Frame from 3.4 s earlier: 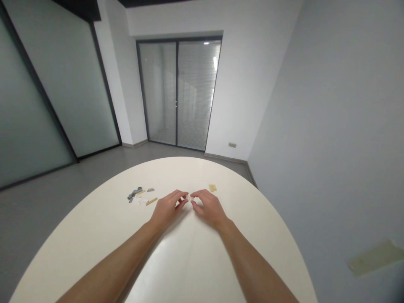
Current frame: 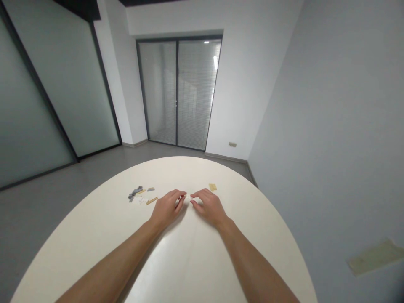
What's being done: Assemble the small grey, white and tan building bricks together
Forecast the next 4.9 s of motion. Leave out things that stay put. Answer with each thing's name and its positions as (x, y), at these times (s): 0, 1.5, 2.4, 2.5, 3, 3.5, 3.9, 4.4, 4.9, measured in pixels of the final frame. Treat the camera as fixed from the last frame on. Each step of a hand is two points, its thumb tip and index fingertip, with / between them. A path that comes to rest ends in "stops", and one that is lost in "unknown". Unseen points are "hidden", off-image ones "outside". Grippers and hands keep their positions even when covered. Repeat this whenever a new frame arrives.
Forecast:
right hand: (192, 201)/(191, 198) (197, 199)/(197, 198) (197, 199)/(196, 199) (198, 198)/(196, 200) (196, 200)/(195, 202) (193, 202)/(195, 194) (190, 200)/(194, 191) (190, 200)/(193, 190) (191, 204)/(192, 195)

